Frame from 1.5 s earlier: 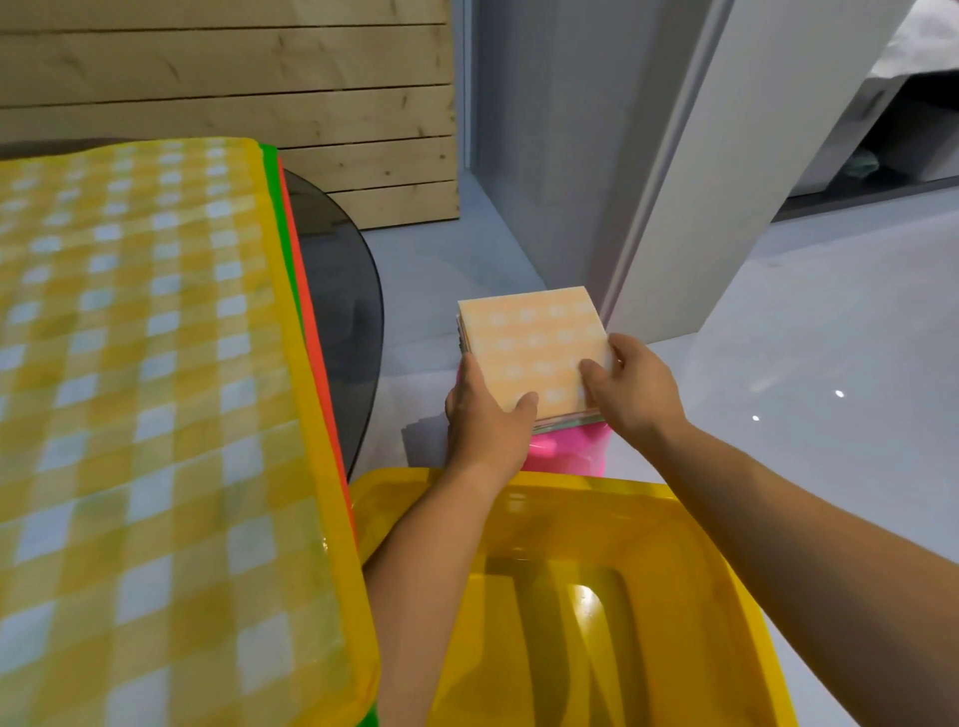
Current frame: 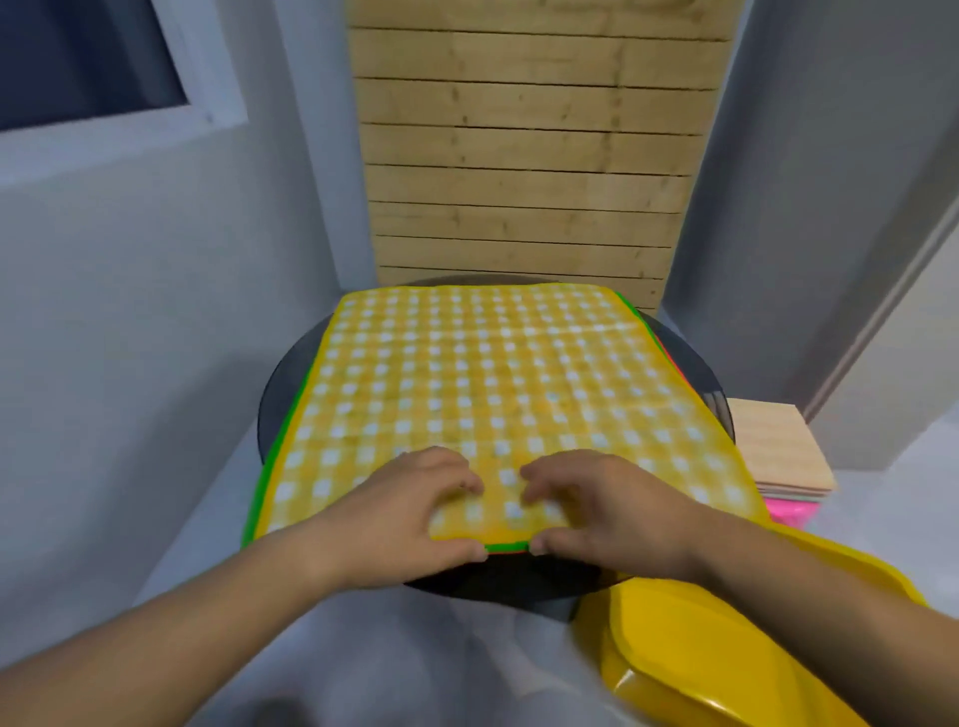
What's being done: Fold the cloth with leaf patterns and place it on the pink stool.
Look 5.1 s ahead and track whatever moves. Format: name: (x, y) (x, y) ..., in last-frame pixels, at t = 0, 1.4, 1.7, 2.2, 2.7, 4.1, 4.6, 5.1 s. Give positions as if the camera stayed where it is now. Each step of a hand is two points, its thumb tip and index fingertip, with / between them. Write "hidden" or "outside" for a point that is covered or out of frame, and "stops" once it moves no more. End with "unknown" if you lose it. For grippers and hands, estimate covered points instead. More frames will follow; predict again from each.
yellow plaid cloth: (494, 390) (496, 388) (496, 367) (502, 381) (502, 381) (507, 363) stops
left hand: (493, 555)/(490, 494) (456, 516)/(453, 521) (448, 372)/(445, 382) (445, 314)/(444, 323) (453, 340)/(451, 349) (466, 409)/(452, 376) (352, 416)/(342, 378) (433, 388)/(454, 343)
right hand: (531, 545)/(519, 496) (524, 504)/(530, 510) (544, 394)/(552, 400) (532, 321)/(538, 332) (526, 343)/(531, 350) (478, 411)/(481, 375) stops

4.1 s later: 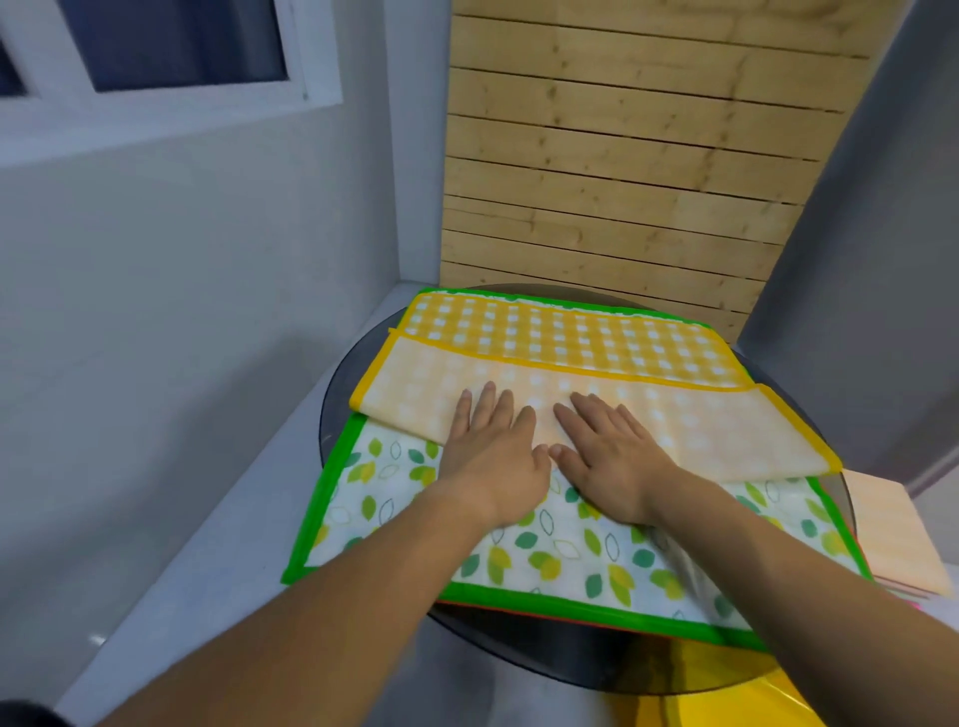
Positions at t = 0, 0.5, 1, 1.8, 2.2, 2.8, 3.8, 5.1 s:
yellow plaid cloth: (569, 382) (561, 387) (565, 384) (569, 382) (571, 382) (553, 385) (556, 379) (570, 413)
left hand: (541, 439)/(526, 398) (419, 426)/(412, 383) (508, 410)/(535, 363) (562, 428)/(549, 386) (561, 409)/(545, 391) (563, 384)/(553, 355) (563, 385)/(554, 354) (560, 464)/(571, 418)
right hand: (553, 442)/(558, 401) (555, 444)/(557, 401) (553, 442)/(557, 401) (698, 468)/(702, 420) (694, 422)/(698, 421) (594, 324)/(607, 310) (592, 290)/(601, 292) (612, 475)/(617, 475)

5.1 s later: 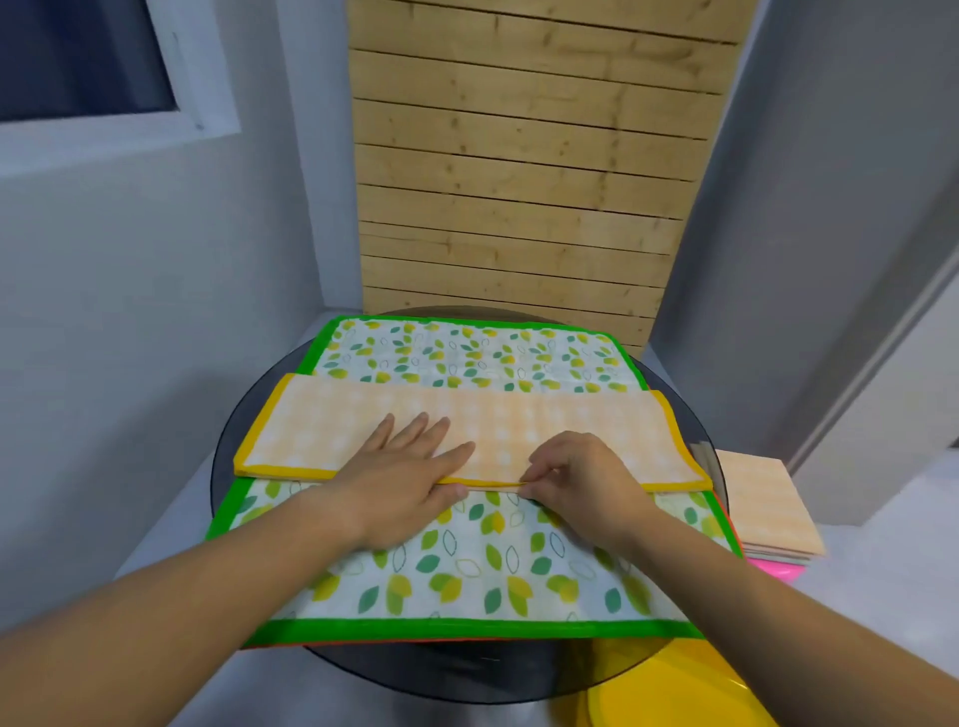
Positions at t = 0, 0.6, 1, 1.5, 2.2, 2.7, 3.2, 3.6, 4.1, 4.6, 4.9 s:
yellow plaid cloth: (472, 432) (474, 434) (472, 433) (480, 435) (481, 440) (473, 437) (476, 438) (473, 440) (474, 438) (466, 448) (456, 458)
left hand: (463, 484)/(475, 436) (462, 484)/(473, 437) (464, 473)/(474, 438) (470, 421)/(481, 382) (368, 404)/(322, 375) (438, 408)/(448, 365) (477, 419)/(467, 385) (476, 421)/(465, 385) (460, 404)/(452, 385) (448, 403)/(434, 393) (440, 412)/(397, 408)
right hand: (515, 487)/(519, 487) (522, 482)/(518, 488) (481, 424)/(490, 394) (494, 425)/(495, 390) (495, 426)/(495, 392) (498, 426)/(497, 390) (508, 421)/(523, 386) (591, 416)/(616, 390) (580, 417)/(594, 408) (554, 458)/(563, 465) (543, 469)/(555, 488)

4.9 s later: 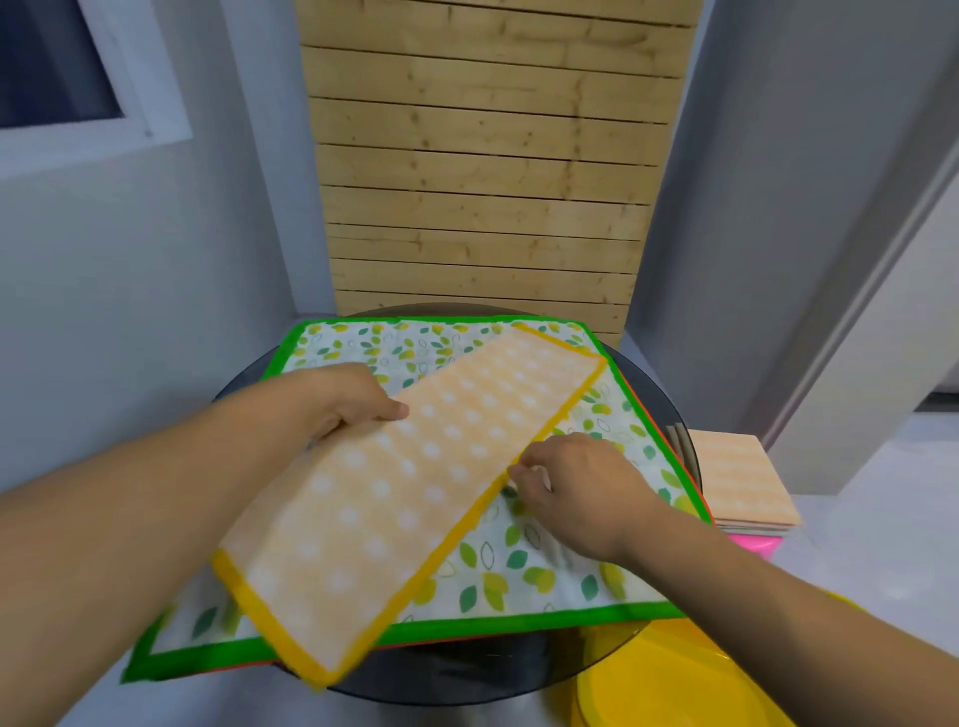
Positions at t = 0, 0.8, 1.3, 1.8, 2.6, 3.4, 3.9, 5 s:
yellow plaid cloth: (427, 457) (477, 475) (471, 485) (473, 487) (474, 491) (470, 457) (477, 421) (475, 429)
left hand: (410, 412)/(366, 411) (475, 592)/(488, 517) (473, 597)/(485, 514) (473, 609)/(491, 527) (474, 601)/(491, 532) (432, 559)/(444, 508) (435, 430)/(418, 452) (416, 490)/(413, 475)
right hand: (513, 461)/(529, 480) (511, 552)/(504, 515) (501, 719)/(517, 688) outside/(522, 690) (505, 713)/(524, 693) (522, 471)/(537, 496) (601, 357)/(554, 381) (544, 466)/(526, 460)

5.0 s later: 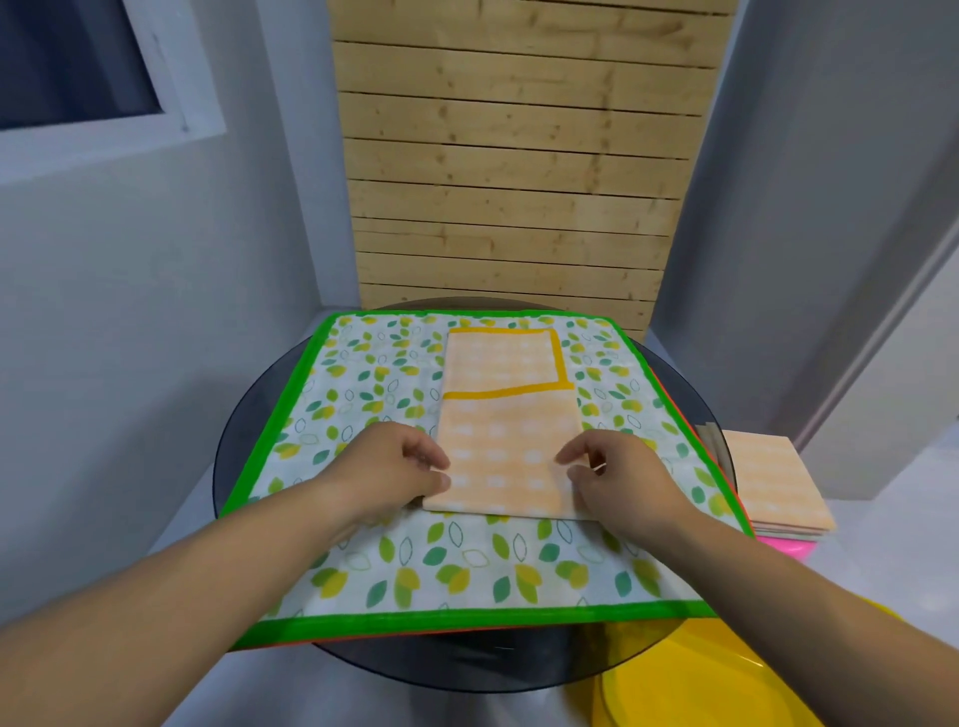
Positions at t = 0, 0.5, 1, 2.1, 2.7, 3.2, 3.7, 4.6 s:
left hand: (448, 481)/(445, 466) (475, 507)/(453, 454) (499, 495)/(460, 449) (448, 490)/(457, 445) (462, 477)/(475, 445) (487, 523)/(489, 470) (495, 548)/(494, 464) (445, 438)/(417, 469)
right hand: (575, 461)/(558, 455) (537, 484)/(553, 458) (513, 495)/(542, 458) (579, 498)/(575, 458) (543, 514)/(541, 468) (533, 517)/(543, 501) (551, 480)/(541, 481) (554, 439)/(560, 421)

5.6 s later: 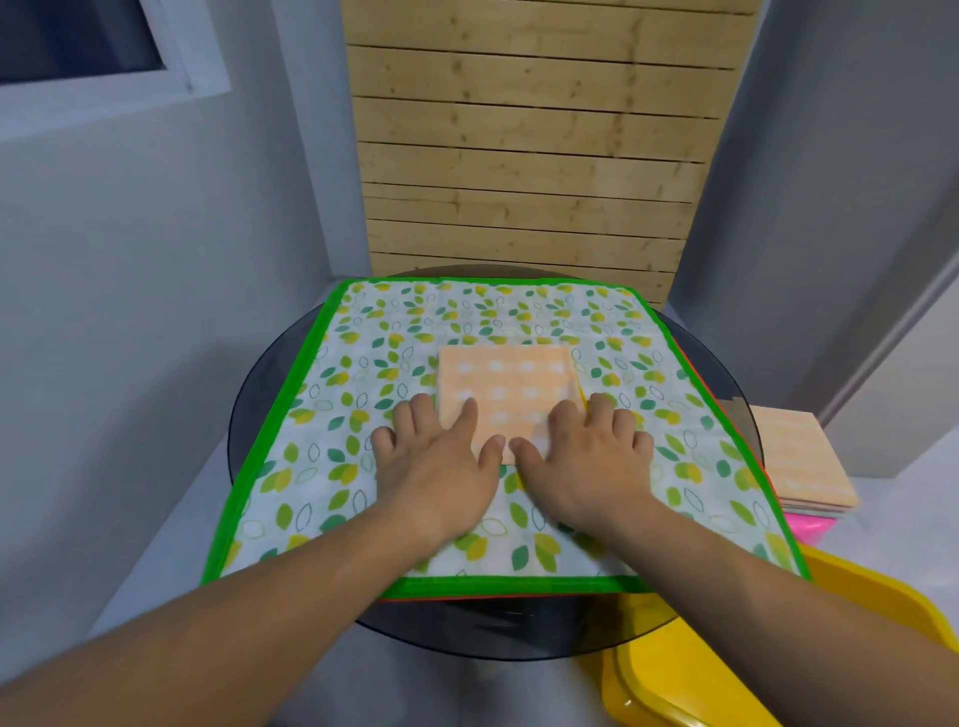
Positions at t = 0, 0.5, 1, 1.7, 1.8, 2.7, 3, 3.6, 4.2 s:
yellow plaid cloth: (508, 400) (509, 403) (513, 401) (514, 400) (515, 398) (914, 414) (947, 485) (805, 441) (783, 446)
left hand: (496, 427)/(469, 388) (460, 428)/(467, 390) (461, 430)/(468, 396) (454, 401)/(439, 390) (454, 402)/(437, 386) (833, 417)/(800, 369) (920, 496)/(851, 436) (800, 458)/(756, 418) (782, 462)/(733, 417)
right hand: (517, 432)/(558, 421) (579, 431)/(557, 407) (595, 440)/(575, 409) (572, 386)/(582, 373) (571, 391)/(579, 376) outside outside (862, 444)/(855, 433) (839, 447)/(846, 437)

